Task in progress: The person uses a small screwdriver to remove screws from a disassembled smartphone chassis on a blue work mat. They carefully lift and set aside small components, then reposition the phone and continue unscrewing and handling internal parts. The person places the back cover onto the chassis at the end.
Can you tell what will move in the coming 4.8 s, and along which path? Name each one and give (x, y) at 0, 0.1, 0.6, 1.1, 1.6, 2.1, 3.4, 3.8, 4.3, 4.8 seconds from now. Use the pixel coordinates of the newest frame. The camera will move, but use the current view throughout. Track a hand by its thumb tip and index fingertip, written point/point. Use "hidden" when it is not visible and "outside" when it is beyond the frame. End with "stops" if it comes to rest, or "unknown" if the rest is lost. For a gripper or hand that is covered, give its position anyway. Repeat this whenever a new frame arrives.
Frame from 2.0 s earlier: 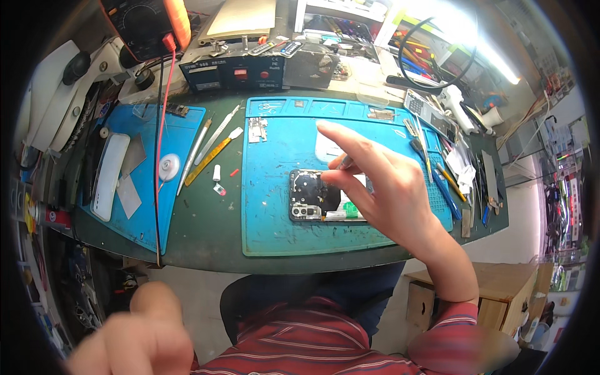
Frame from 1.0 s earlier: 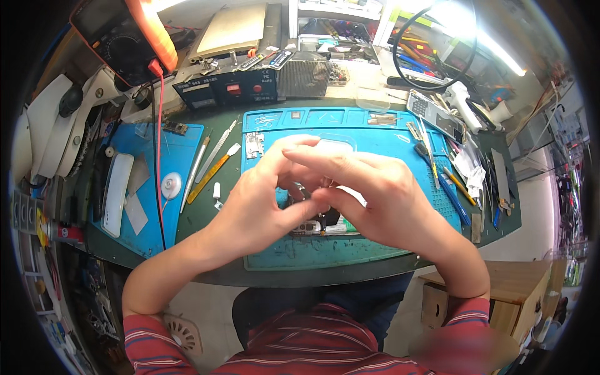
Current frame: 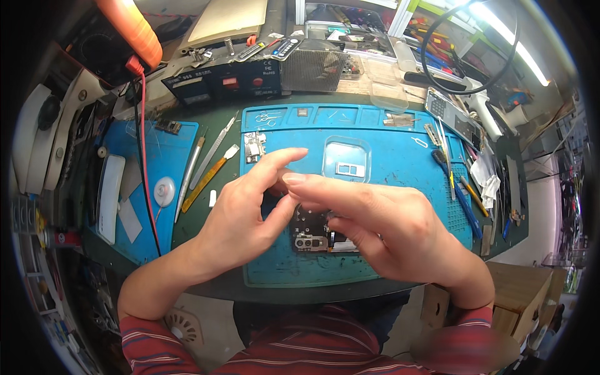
small metal precision screwdriver: (331, 215) (340, 202) (334, 212) (339, 205) (338, 210) (339, 205) (382, 153) (372, 169) (364, 199) (363, 242)
left hand: (292, 197)/(301, 151) (293, 197)/(302, 150) (292, 198)/(302, 151) (293, 198)/(303, 152) (294, 199)/(304, 152) (294, 200)/(303, 154) (299, 199)/(312, 173) (310, 203)/(307, 192) (313, 216)/(312, 206) (316, 248)/(331, 242)
right hand: (331, 229)/(303, 179) (331, 225)/(307, 174) (335, 222)/(305, 178) (339, 215)/(312, 170) (333, 217)/(309, 170) (334, 213)/(311, 166) (372, 152)/(388, 100) (355, 173)/(373, 115) (348, 206)/(359, 152) (346, 248)/(346, 198)

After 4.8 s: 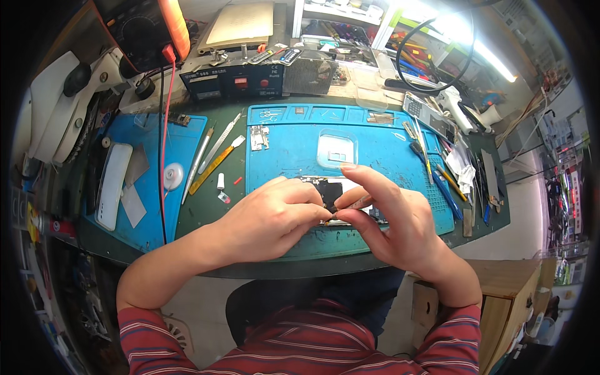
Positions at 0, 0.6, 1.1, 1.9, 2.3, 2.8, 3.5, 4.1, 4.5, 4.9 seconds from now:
small metal precision screwdriver: (356, 204) (342, 211) (348, 211) (351, 209) (345, 212) (387, 131) (372, 141) (350, 139) (348, 144) (345, 163)
left hand: (313, 225)/(326, 218) (309, 214)/(322, 207) (296, 181)/(306, 173) (296, 182)/(305, 174) (296, 181)/(305, 176) (298, 181)/(307, 176) (301, 179)/(309, 167) (302, 163)/(301, 157) (306, 167)/(299, 160) (302, 191)/(303, 183)
right hand: (342, 214)/(341, 165) (340, 221)/(328, 187) (335, 232)/(323, 182) (340, 222)/(323, 174) (341, 216)/(323, 173) (389, 128)/(401, 91) (376, 135)/(390, 98) (346, 138)/(363, 95) (344, 145)/(356, 101) (338, 165)/(342, 119)

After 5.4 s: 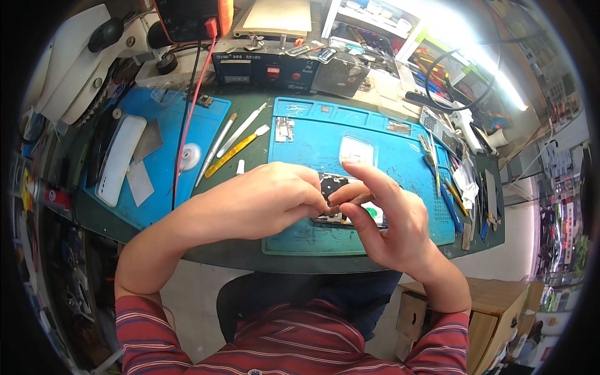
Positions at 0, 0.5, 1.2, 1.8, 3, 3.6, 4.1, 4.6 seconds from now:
small metal precision screwdriver: (351, 203) (341, 206) (343, 207) (342, 200) (375, 165) (374, 158) (371, 164) (366, 168)
left hand: (313, 217)/(319, 213) (307, 200)/(312, 193) (304, 164)/(305, 156) (306, 161)/(306, 156) (322, 177)/(335, 153) (323, 175)/(334, 149) (322, 179)/(333, 155) (322, 184)/(335, 160)
right hand: (345, 205)/(342, 162) (333, 219)/(324, 176) (333, 220)/(327, 163) (332, 213)/(324, 155) (372, 167)/(398, 108) (372, 160)/(396, 105) (368, 166)/(377, 121) (356, 170)/(370, 120)

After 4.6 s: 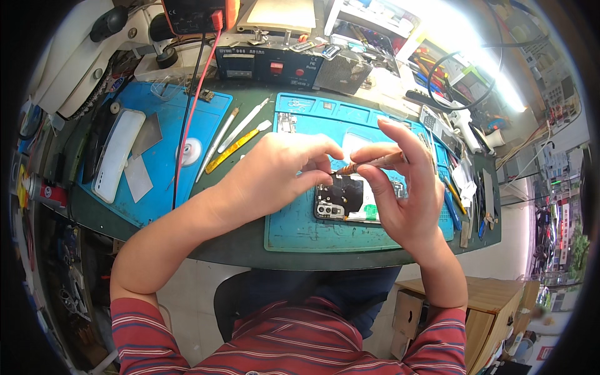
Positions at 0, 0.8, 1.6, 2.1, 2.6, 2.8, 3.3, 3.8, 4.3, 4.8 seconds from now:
small metal precision screwdriver: (371, 164) (348, 158) (344, 155) (346, 152) (342, 151) (343, 150) (342, 149) (344, 151) stops
left hand: (325, 180)/(338, 157) (310, 166)/(322, 148) (312, 154)/(317, 144) (299, 129)/(297, 124) (314, 154)/(321, 137) (322, 166)/(336, 136) (308, 162)/(321, 135) (333, 172)/(336, 128) (327, 168)/(334, 114) (337, 179)/(337, 123)
right hand: (360, 166)/(376, 117) (339, 164)/(335, 113) (339, 157)/(330, 111) (347, 156)/(324, 115) (332, 166)/(325, 112) (332, 161)/(324, 110) (332, 167)/(322, 120) (337, 159)/(320, 120) (341, 151)/(328, 108) (340, 155)/(326, 109)

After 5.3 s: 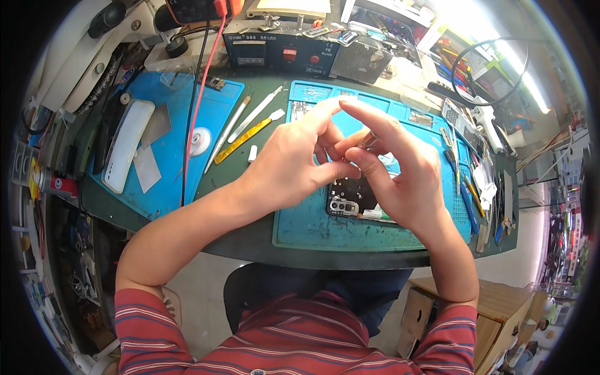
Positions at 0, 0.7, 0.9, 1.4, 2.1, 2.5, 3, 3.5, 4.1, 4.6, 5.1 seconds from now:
small metal precision screwdriver: (365, 143) (427, 134) (412, 140) (411, 133) (424, 126) (427, 127) (431, 136) (461, 187) (456, 196) stops
left hand: (352, 170)/(350, 122) (339, 149)/(341, 101) (332, 149)/(336, 101) (346, 162)/(353, 141) (367, 140)/(367, 133) (373, 141)/(369, 133) (375, 152)/(371, 143) (396, 198)/(424, 190) (400, 207)/(424, 201) (400, 208)/(420, 202) (395, 208)/(414, 197)
right hand: (352, 153)/(342, 101) (427, 127)/(445, 93) (411, 135)/(426, 99) (410, 127)/(429, 91) (421, 121)/(440, 91) (426, 120)/(445, 90) (426, 132)/(448, 94) (449, 185)/(473, 148) (446, 194)/(468, 156) (443, 200)/(454, 171) (438, 201)/(457, 161)

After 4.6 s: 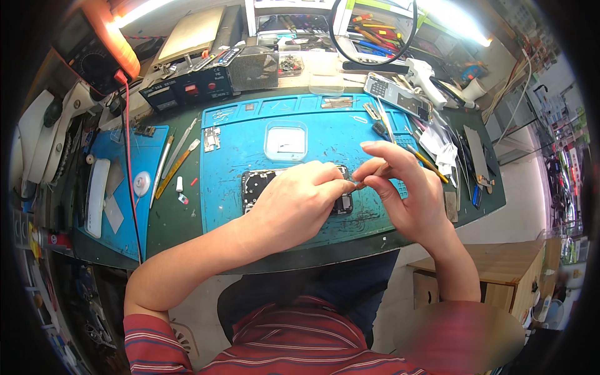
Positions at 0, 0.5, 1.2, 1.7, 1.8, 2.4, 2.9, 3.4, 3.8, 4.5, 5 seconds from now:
small metal precision screwdriver: (373, 175) (374, 174) (370, 169) (370, 170) (369, 169) (327, 116) (320, 116) (326, 112) (334, 111) (342, 108) (342, 112)
left hand: (331, 199)/(351, 187) (328, 201)/(344, 184) (318, 206)/(338, 189) (317, 206)/(339, 188) (317, 206)/(338, 188) (268, 121)/(275, 110) (277, 143)/(276, 133) (284, 139)/(287, 132) (291, 140)/(284, 134) (293, 134)/(289, 134) (295, 142)/(290, 138)
right hand: (370, 179)/(362, 143) (360, 182)/(362, 132) (365, 178)/(358, 133) (370, 173)/(361, 127) (369, 173)/(357, 128) (331, 113)/(338, 72) (320, 116)/(326, 76) (326, 110)/(336, 73) (338, 108)/(348, 69) (348, 103)/(358, 67) (344, 108)/(352, 66)

